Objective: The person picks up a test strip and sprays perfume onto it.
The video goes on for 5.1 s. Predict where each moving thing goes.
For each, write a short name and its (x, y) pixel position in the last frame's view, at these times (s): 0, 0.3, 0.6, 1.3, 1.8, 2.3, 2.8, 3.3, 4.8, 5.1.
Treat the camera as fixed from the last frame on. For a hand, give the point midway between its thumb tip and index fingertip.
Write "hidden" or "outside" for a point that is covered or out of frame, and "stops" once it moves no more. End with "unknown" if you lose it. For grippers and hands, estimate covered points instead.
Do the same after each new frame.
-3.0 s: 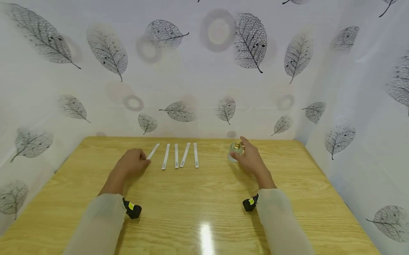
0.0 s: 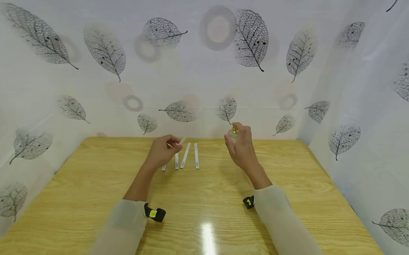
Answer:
glass perfume bottle with gold sprayer: (233, 136) (229, 140) (229, 141) stops
white paper test strip: (181, 142) (194, 141) (198, 139) (204, 138) (208, 140) (210, 141) (212, 142) stops
left hand: (181, 145) (191, 146) (194, 148) (197, 150) (200, 152) (203, 153) (205, 154) stops
right hand: (229, 129) (224, 134) (224, 135) (223, 137) (223, 138) (221, 139) (223, 139) stops

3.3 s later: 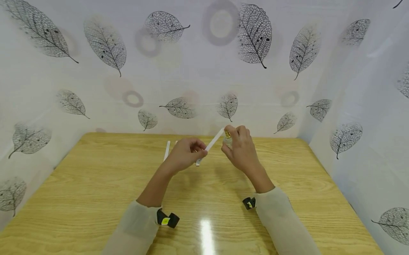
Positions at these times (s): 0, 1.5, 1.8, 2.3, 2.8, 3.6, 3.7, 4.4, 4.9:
white paper test strip: (214, 140) (215, 141) (215, 141) (215, 141) (215, 142) (202, 135) (196, 131) (157, 131) (145, 145)
left hand: (207, 152) (207, 153) (207, 153) (207, 153) (207, 153) (196, 147) (191, 144) (155, 137) (143, 150)

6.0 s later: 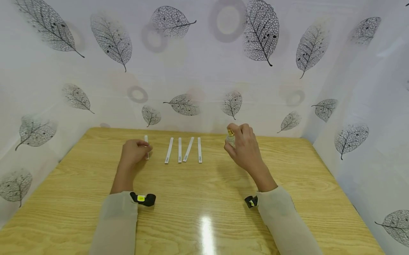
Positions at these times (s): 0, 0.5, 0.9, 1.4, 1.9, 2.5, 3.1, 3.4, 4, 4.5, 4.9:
white paper test strip: (169, 151) (169, 151) (169, 150) (175, 149) (179, 150) (174, 147) (183, 134) (190, 137) (210, 137) stops
left hand: (149, 147) (166, 155) (167, 160) (166, 161) (167, 161) (164, 156) (175, 145) (182, 145) (197, 150) stops

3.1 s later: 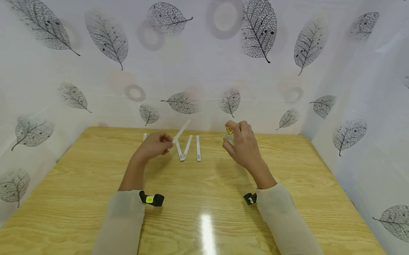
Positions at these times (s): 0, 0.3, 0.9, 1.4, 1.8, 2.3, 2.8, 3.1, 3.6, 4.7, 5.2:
white paper test strip: (181, 132) (188, 135) (208, 136) stops
left hand: (173, 143) (181, 144) (195, 149) stops

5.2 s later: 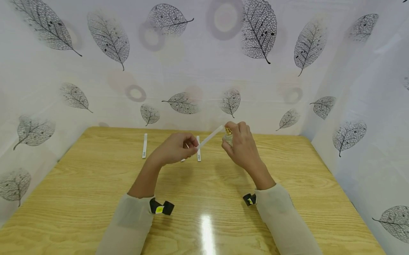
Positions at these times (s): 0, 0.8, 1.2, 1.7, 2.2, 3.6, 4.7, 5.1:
white paper test strip: (210, 137) (188, 133) (175, 129) (162, 132) (158, 137) (158, 144) (160, 137) (160, 137)
left hand: (197, 150) (182, 142) (168, 141) (157, 142) (155, 146) (155, 153) (169, 151) (177, 156)

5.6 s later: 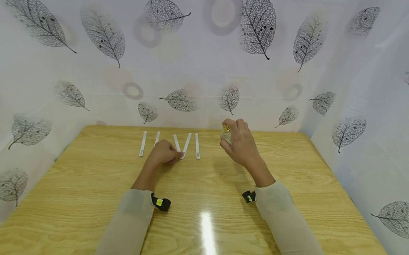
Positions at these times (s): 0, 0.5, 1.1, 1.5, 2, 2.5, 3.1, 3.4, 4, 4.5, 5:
white paper test strip: (178, 146) (183, 145) (183, 145) (182, 145) (181, 142) (186, 135) (197, 130) (202, 130) (209, 133) stops
left hand: (179, 158) (173, 158) (171, 159) (173, 156) (171, 155) (175, 147) (185, 142) (189, 144) (193, 147) stops

